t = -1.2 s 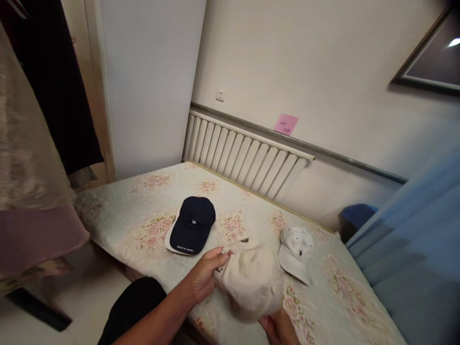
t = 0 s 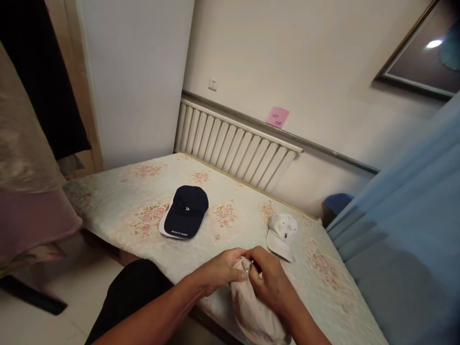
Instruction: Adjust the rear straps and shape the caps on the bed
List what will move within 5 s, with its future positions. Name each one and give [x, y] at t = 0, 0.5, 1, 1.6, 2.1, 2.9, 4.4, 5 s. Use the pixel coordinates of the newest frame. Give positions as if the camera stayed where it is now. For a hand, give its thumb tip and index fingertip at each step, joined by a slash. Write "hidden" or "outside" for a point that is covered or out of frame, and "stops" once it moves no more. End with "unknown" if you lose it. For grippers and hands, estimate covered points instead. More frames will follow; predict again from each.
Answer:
beige baseball cap: [255, 309] [249, 314] [251, 313] [245, 308] [232, 261] [184, 212] stops
white cap with small dark logo: [282, 234] [282, 234] [282, 234] [282, 234] [282, 234] [282, 234] hidden [260, 274]
left hand: [246, 282]/[259, 261] [244, 280]/[256, 257] [241, 268]/[243, 260] [232, 255]/[233, 245] [215, 217]/[216, 213] [183, 252]/[183, 258] [218, 235]/[228, 245] [247, 257]/[249, 243]
right hand: [255, 267]/[244, 263] [251, 268]/[245, 270] [252, 268]/[245, 259] [260, 284]/[257, 280] unknown

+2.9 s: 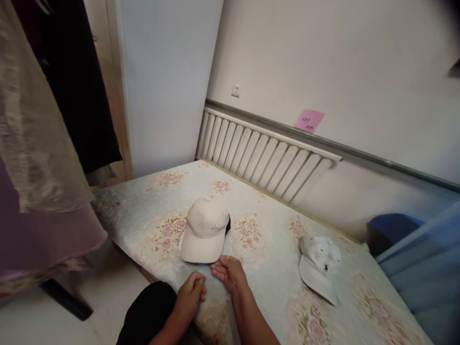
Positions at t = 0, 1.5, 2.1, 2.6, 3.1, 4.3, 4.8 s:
white cap with small dark logo: [320, 265] hidden outside outside outside outside outside
left hand: [205, 278]/[205, 284] [246, 265]/[257, 276] [297, 320]/[295, 292] outside/[332, 333] outside/[319, 337] [314, 336]/[312, 332] [313, 343]/[310, 338]

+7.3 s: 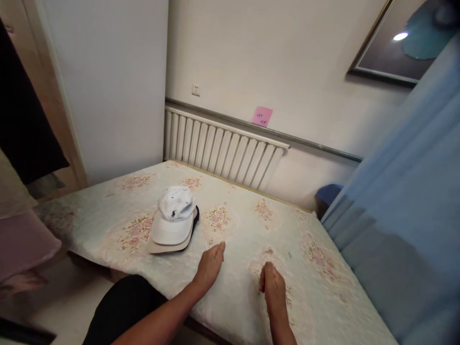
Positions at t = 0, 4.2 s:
left hand: [223, 241]/[223, 259] [217, 249]/[219, 265]
right hand: [268, 262]/[263, 282] [262, 270]/[259, 288]

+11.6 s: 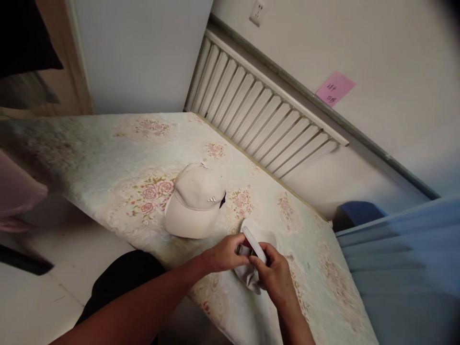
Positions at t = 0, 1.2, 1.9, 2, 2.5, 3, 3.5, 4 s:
white cap with small dark logo: [252, 263] [259, 262] [247, 266] [247, 266] [247, 266] [246, 267] stops
left hand: [250, 261]/[256, 248] [247, 245]/[247, 241] [247, 249]/[250, 242] [247, 250]/[250, 242] [248, 253]/[250, 244] stops
right hand: [251, 255]/[249, 249] [291, 253]/[286, 251] [265, 260]/[263, 268] [264, 260]/[263, 269] [261, 260]/[259, 270] [257, 258]/[258, 271] [255, 253]/[255, 265] [256, 252]/[255, 264]

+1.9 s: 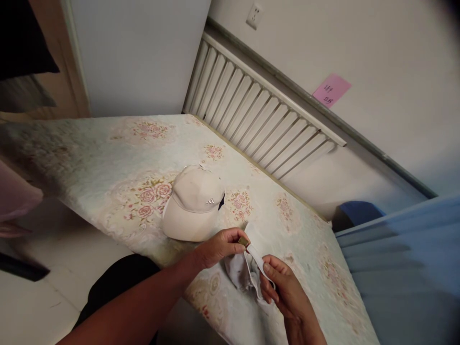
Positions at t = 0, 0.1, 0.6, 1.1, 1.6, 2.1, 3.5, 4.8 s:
left hand: [246, 251]/[248, 244] [246, 252]/[248, 244] [247, 255]/[249, 246] [248, 257]/[250, 247] [249, 258]/[250, 250] stops
right hand: [264, 263]/[263, 271] [264, 263]/[262, 272] [260, 262]/[259, 273] [256, 261]/[258, 274] [254, 255]/[254, 267] [254, 254]/[254, 267] [251, 254]/[252, 266] [252, 255]/[254, 269]

